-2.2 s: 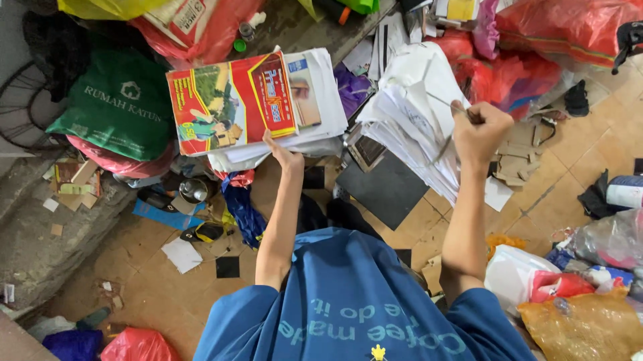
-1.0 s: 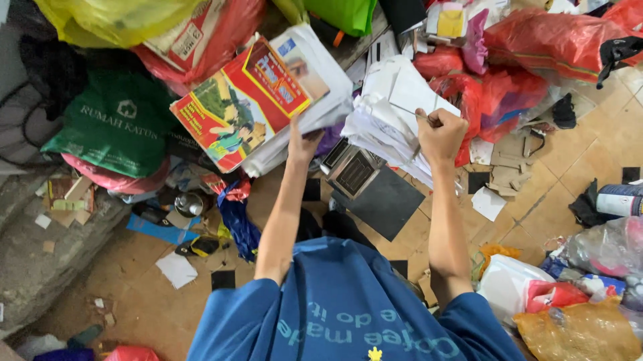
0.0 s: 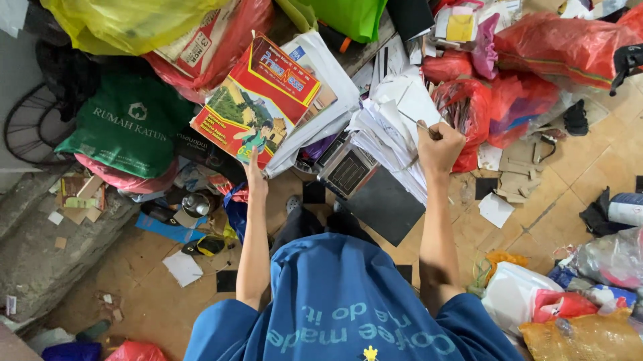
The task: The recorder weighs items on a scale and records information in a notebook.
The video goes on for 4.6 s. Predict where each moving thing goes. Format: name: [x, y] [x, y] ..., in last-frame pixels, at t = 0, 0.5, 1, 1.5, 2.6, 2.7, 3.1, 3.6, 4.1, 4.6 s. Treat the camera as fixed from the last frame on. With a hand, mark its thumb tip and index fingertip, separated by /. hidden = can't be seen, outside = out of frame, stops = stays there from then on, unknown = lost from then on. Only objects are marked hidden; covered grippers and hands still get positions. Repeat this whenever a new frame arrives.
tied bundle of white paper: [399, 128] [394, 130] [391, 136] [403, 146] [402, 190] [403, 200] [398, 244] [427, 250] [462, 232] [426, 199]
left hand: [253, 146]/[243, 144] [258, 146]/[238, 149] [280, 150]/[252, 154] [300, 145]/[256, 117] [291, 167]/[273, 142] [300, 182]/[268, 163] [346, 217]/[364, 225] [390, 252]/[387, 240] [432, 248]/[418, 231] [391, 210]/[390, 212]
right hand: [421, 121]/[428, 133] [422, 121]/[429, 135] [420, 129]/[428, 143] [431, 139]/[438, 156] [420, 187]/[428, 201] [414, 196]/[422, 206] [403, 243]/[414, 254] [428, 260]/[440, 265] [461, 240]/[474, 239] [425, 211]/[430, 209]

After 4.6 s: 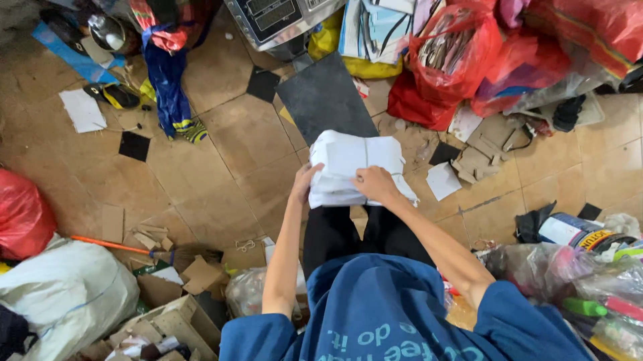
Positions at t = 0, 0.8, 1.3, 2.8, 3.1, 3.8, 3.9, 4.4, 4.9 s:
tied bundle of white paper: [357, 168] [336, 97] [328, 95] [329, 112] stops
left hand: [321, 164]/[322, 166] [329, 110]/[313, 105] [311, 125]/[308, 124] [326, 88]/[304, 70] [329, 65]/[301, 50] [292, 30]/outside [298, 38]/outside [286, 34]/outside [282, 39]/outside
right hand: [351, 181]/[358, 181] [329, 112]/[337, 112] [328, 123]/[332, 108] [369, 107]/[365, 85] [353, 88]/[349, 58] [320, 33]/outside [315, 36]/outside [311, 41]/outside [303, 60]/outside

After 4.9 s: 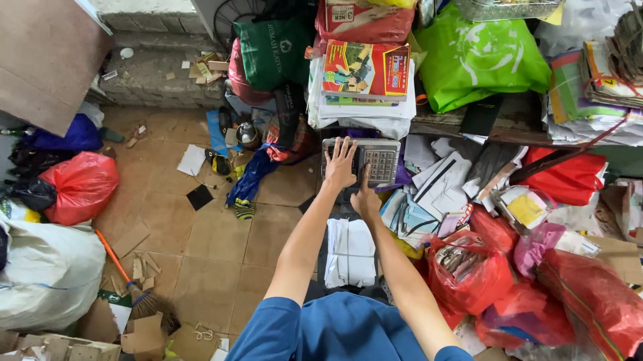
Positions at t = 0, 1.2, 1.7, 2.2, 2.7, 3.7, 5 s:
right hand: [355, 195]/[372, 164] [360, 203]/[373, 170] [368, 204]/[377, 172] [364, 194]/[377, 161] [365, 197]/[379, 165] [363, 196]/[382, 166] [360, 201]/[373, 172]

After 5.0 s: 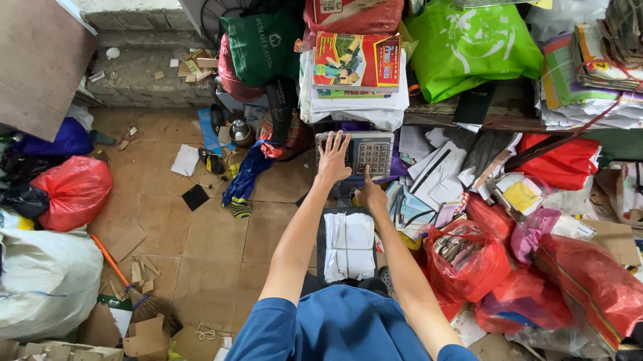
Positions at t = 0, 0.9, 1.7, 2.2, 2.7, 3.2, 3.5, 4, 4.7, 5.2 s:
left hand: [347, 170]/[349, 133] [359, 203]/[356, 177] [332, 162]/[345, 131] [333, 162]/[346, 131] [330, 161]/[346, 131] [330, 162]/[345, 131] [329, 161]/[345, 131] [331, 161]/[345, 130] stops
right hand: [358, 193]/[370, 164] [362, 185]/[378, 155] [368, 159]/[385, 128] [372, 159]/[386, 127] [382, 160]/[384, 127] [380, 157]/[384, 127] [382, 153]/[384, 127] [387, 154]/[383, 127] [383, 155]/[387, 125] [370, 170]/[378, 142]

